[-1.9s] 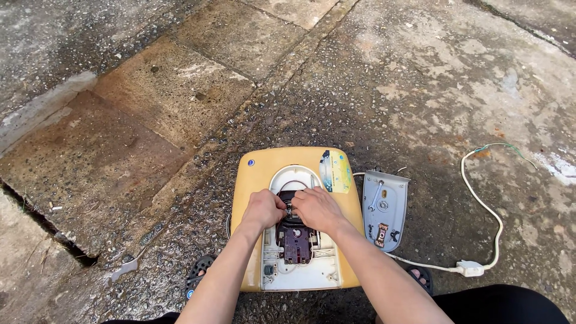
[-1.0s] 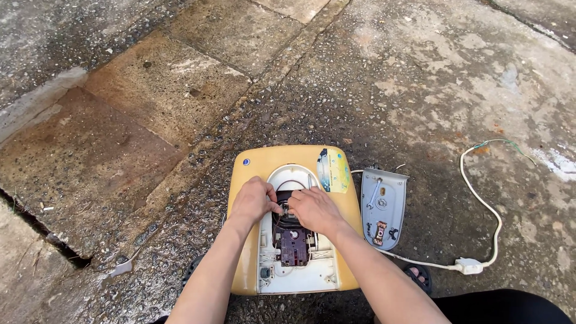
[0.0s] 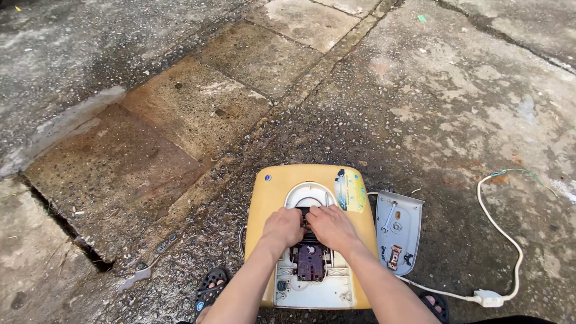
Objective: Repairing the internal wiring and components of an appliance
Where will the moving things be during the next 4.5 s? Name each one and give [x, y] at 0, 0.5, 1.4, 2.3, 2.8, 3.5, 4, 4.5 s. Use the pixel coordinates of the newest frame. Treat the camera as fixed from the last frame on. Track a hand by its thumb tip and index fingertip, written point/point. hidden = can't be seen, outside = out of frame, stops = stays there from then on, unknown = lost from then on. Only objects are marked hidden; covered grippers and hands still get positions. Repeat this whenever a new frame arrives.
left hand: [301, 230]/[297, 226] [297, 229]/[298, 223] [298, 227]/[293, 218] [254, 136]/[271, 127] [302, 222]/[295, 197] [302, 222]/[297, 198] stops
right hand: [308, 226]/[313, 226] [312, 224]/[315, 224] [307, 224]/[313, 227] [306, 225]/[313, 228] [305, 225]/[313, 227] [304, 212]/[305, 208] [374, 153]/[379, 150] [325, 212]/[328, 201]

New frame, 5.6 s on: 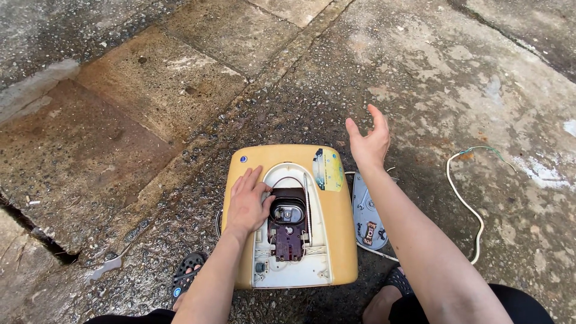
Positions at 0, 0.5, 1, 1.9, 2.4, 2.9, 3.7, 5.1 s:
left hand: [275, 198]/[269, 192] [271, 198]/[272, 193] [270, 198]/[274, 191] [268, 202]/[273, 197] [275, 201]/[268, 192] [272, 206]/[272, 203] [270, 216]/[273, 210] [265, 222]/[273, 219]
right hand: [349, 122]/[369, 106] [288, 217]/[290, 214] [287, 215]/[293, 214] [286, 209]/[291, 212] [288, 209]/[293, 213] [292, 209]/[292, 214] [289, 209]/[295, 214] [286, 208]/[290, 210]

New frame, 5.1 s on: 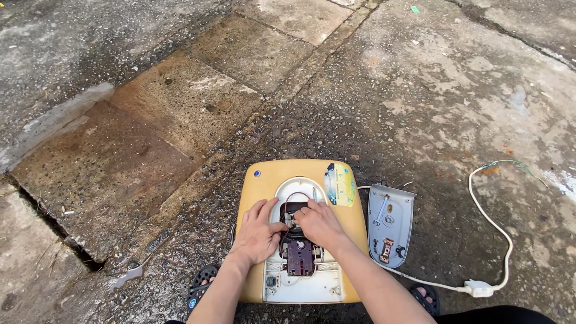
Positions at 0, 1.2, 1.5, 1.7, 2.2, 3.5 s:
left hand: [278, 234]/[286, 231] [274, 218]/[283, 216] stops
right hand: [299, 220]/[304, 222] [302, 224]/[308, 229] [315, 233]/[316, 238] [317, 237]/[312, 241] [319, 225]/[307, 231] [332, 192]/[332, 190]

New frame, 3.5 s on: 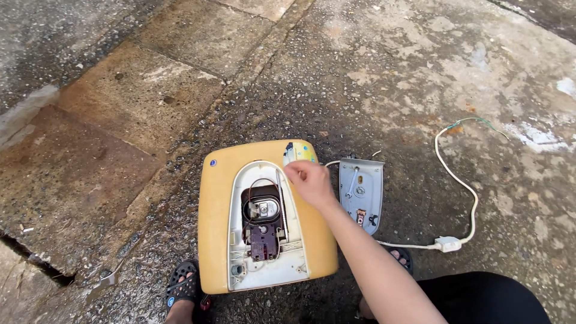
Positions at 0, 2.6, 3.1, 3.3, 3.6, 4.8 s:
small rusty metal bracket plate: [360, 218] [373, 229] [367, 229] [367, 226] [367, 224] [288, 152]
right hand: [290, 175]/[291, 173] [378, 213]/[384, 217] [375, 222]/[375, 222] [375, 223]/[373, 222] [373, 221]/[372, 220] [304, 139]/[295, 130]

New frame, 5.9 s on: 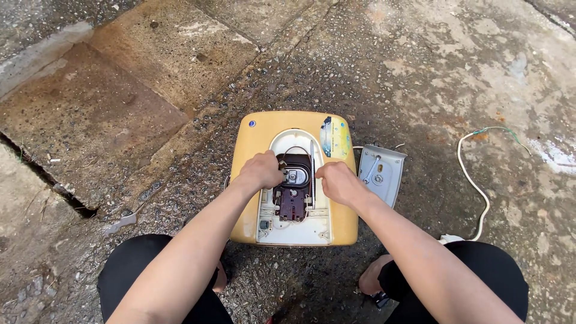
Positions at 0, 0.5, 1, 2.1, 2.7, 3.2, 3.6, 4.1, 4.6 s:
left hand: [277, 173]/[271, 161] [275, 175]/[276, 166] [277, 180]/[280, 163] [285, 175]/[271, 166] [277, 176]/[285, 161] [270, 165]/[281, 146] [268, 181]/[275, 178] [269, 181]/[283, 180] [271, 179]/[283, 180]
right hand: [326, 181]/[317, 178] [296, 177]/[300, 175] [298, 174]/[303, 177] stops

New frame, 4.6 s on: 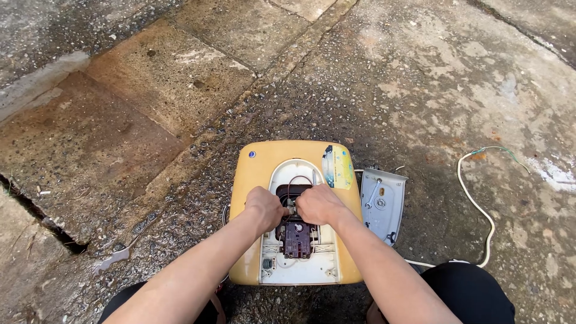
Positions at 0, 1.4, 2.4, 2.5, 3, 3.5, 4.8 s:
small rusty metal bracket plate: hidden hidden hidden hidden hidden [318, 193] [342, 218]
left hand: [272, 210]/[285, 210] [283, 199]/[277, 189] [278, 200]/[277, 195] [277, 200]/[277, 194] [280, 193]/[281, 181] [301, 216]/[309, 187] [55, 323]/[48, 291]
right hand: [298, 207]/[309, 210] [297, 206]/[309, 209] [309, 198]/[312, 201] [309, 199]/[313, 199] [299, 193]/[305, 192] [309, 162]/[306, 189] [332, 225]/[351, 242]

